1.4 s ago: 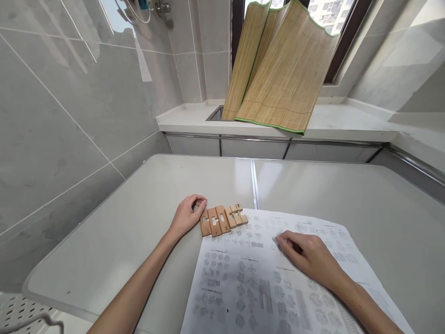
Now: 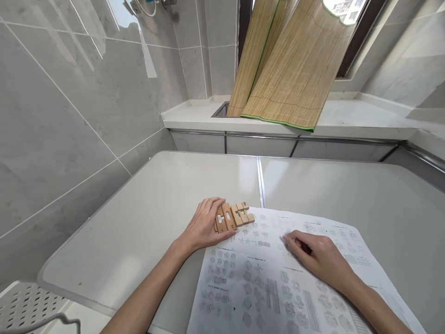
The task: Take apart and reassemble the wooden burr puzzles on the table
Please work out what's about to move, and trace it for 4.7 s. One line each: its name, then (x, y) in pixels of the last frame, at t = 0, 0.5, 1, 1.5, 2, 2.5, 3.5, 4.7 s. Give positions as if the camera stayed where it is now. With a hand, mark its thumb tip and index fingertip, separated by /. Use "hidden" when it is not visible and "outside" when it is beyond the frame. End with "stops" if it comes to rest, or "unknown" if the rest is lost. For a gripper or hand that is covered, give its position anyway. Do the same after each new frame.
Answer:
dark wooden slat with side notch: hidden hidden (214, 220) (261, 219) (319, 216) (311, 211) (293, 208) (299, 215)
dark wooden slat with side notch: (220, 220) (220, 219) (217, 217) (316, 242) (332, 219) (328, 219) (314, 235) (314, 235)
dark wooden slat with oval slot: (228, 217) (228, 215) (223, 214) (312, 235) (324, 217) (325, 219) (332, 213) (304, 207)
left hand: (235, 234)/(228, 203) (233, 231)/(228, 204) (227, 229)/(222, 201) (326, 270)/(322, 207) (339, 240)/(327, 193) (310, 218)/(299, 230) (289, 214)/(289, 225) (294, 218)/(294, 231)
right hand: (286, 242)/(294, 256) (286, 240)/(293, 254) (288, 238)/(294, 255) (330, 226)/(296, 219) (320, 208)/(310, 203) (323, 206)/(310, 193) (322, 205)/(305, 212) (323, 210)/(300, 199)

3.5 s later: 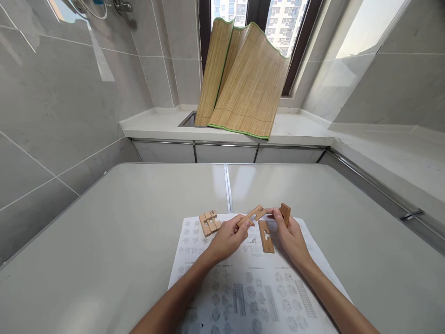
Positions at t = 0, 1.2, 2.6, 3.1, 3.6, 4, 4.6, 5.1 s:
dark wooden slat with side notch: (252, 216) (255, 222) (253, 214) (246, 210) (244, 209) (248, 210) (247, 209) (241, 204)
dark wooden slat with side notch: (266, 237) (266, 237) (266, 237) (266, 237) (266, 237) (267, 236) (271, 240) (274, 225)
dark wooden slat with oval slot: (285, 214) (265, 212) (247, 218) (246, 216) (244, 214) (248, 216) (247, 215) (240, 209)
left hand: (251, 221)/(253, 231) (255, 224)/(256, 237) (250, 223)/(248, 235) (246, 218)/(248, 228) (246, 219)/(251, 224) (250, 221)/(256, 224) (250, 220)/(255, 220) (245, 215)/(250, 216)
right hand: (276, 209)/(266, 216) (276, 213)/(260, 205) (257, 226)/(245, 217) (260, 225)/(253, 214) (262, 230)/(263, 226) (264, 235)/(263, 227) (265, 239)/(263, 231) (271, 218)/(268, 222)

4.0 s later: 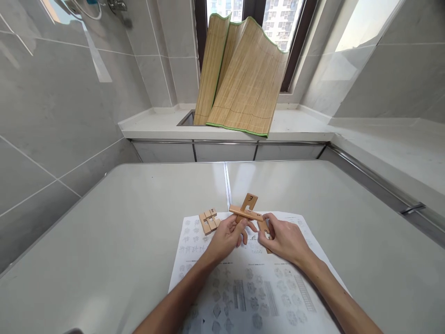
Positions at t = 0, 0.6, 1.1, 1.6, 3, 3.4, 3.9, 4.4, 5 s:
dark wooden slat with side notch: (246, 208) (245, 207) (238, 202) (236, 201) (247, 211) (249, 217) (251, 225) (258, 213) (282, 203)
dark wooden slat with side notch: (265, 233) (268, 237) (267, 225) (281, 203) (254, 217) (249, 224) (247, 227) (258, 209) (281, 202)
dark wooden slat with oval slot: (246, 213) (245, 212) (238, 208) (236, 206) (246, 218) (251, 228) (255, 231) (260, 215) (282, 205)
left hand: (248, 218)/(254, 221) (249, 218)/(254, 217) (243, 212)/(249, 214) (241, 210)/(248, 213) (247, 222)/(246, 234) (251, 236)/(244, 249) (255, 242)/(254, 257) (256, 236)/(266, 249) (258, 245)/(261, 246)
right hand: (264, 231)/(263, 224) (264, 235)/(262, 228) (269, 215)/(267, 219) (281, 202)/(271, 215) (262, 211)/(260, 230) (255, 223)/(251, 231) (259, 221)/(256, 228) (269, 210)/(267, 216) (288, 200)/(292, 211)

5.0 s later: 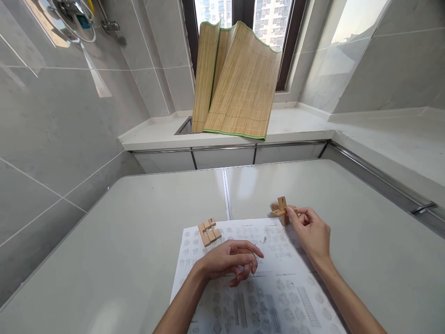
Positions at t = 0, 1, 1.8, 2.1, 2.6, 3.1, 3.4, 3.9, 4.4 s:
dark wooden slat with side notch: (281, 212) (287, 209) (291, 211) stops
light wooden notched block: (204, 234) (204, 234) (205, 235) (215, 239) (237, 246) (231, 236) (236, 238) (245, 244) (246, 246)
light wooden notched block: (209, 232) (209, 232) (212, 234) (224, 239) (251, 251) (251, 255) stops
light wooden notched block: (215, 229) (215, 229) (216, 231) (228, 235) (252, 246) (252, 237) (249, 233) (245, 244) (244, 241)
left hand: (256, 260)/(261, 260) (261, 261)/(261, 261) (218, 240)/(209, 219) (230, 245)/(222, 222) (253, 268)/(244, 228) (241, 251)/(232, 223) (247, 255)/(238, 225) (256, 265)/(247, 232) (256, 267)/(248, 234)
right hand: (288, 209)/(293, 219) (293, 211)/(292, 209) (264, 229)/(261, 231) (263, 230)/(259, 232) (256, 241)/(255, 241) (250, 250)/(253, 244) (258, 237)/(248, 232) (254, 242)/(251, 242) (253, 238)/(251, 239)

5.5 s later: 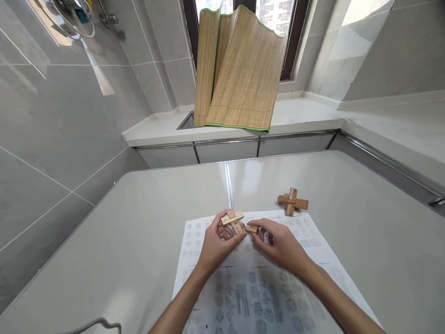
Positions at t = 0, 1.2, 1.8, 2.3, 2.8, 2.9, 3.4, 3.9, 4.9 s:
light wooden notched block: (235, 223) (245, 234) (247, 235) (248, 236) (266, 209) (270, 208) stops
light wooden notched block: (252, 228) (253, 235) (249, 234) (249, 238) (267, 210) (271, 209) stops
light wooden notched block: (232, 218) (242, 229) (244, 231) (244, 236) (265, 207) (270, 206) stops
left hand: (246, 233)/(232, 213) (254, 250)/(246, 221) (256, 251)/(249, 222) (256, 253)/(250, 220) (248, 239)/(239, 214) (248, 238)/(240, 216) (246, 237)/(243, 220) (245, 231)/(247, 233) (245, 231)/(247, 234)
right hand: (254, 234)/(248, 228) (256, 236)/(249, 232) (254, 233)/(249, 229) (253, 229)/(256, 242) (268, 209)/(269, 222) (271, 207)/(272, 218) (272, 206)/(272, 217) (255, 222)/(260, 234) (255, 224)/(260, 235)

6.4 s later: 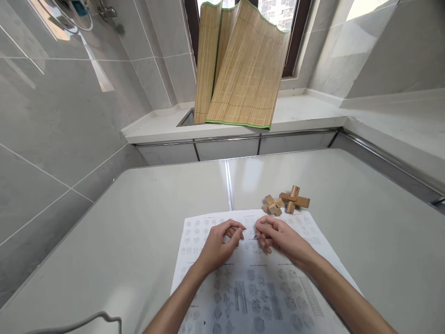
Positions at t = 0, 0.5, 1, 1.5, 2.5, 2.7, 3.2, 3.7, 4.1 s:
dark wooden slat with side notch: (293, 199) (293, 199) (293, 199) (293, 199) (290, 199) (289, 199) (296, 196) (270, 220) (248, 241)
dark wooden slat with side notch: (295, 199) (295, 199) (295, 199) (295, 199) (290, 199) (288, 199) (296, 198) (269, 221) (245, 240)
dark wooden slat with oval slot: (293, 199) (293, 199) (293, 199) (293, 199) (291, 198) (289, 198) (296, 197) (271, 223) (250, 244)
left hand: (243, 229)/(246, 234) (243, 229)/(246, 233) (238, 219)/(240, 223) (243, 198)/(245, 201) (219, 215)/(221, 220) (220, 216)/(222, 221) (220, 216)/(222, 221) (236, 233)/(229, 211) (259, 277)/(244, 218)
right hand: (254, 222)/(259, 234) (253, 222)/(258, 234) (253, 224)/(258, 235) (255, 223)/(261, 234) (303, 195)/(300, 194) (297, 196)/(293, 197) (311, 196)/(310, 194) (286, 216)/(282, 217) (262, 241)/(256, 246)

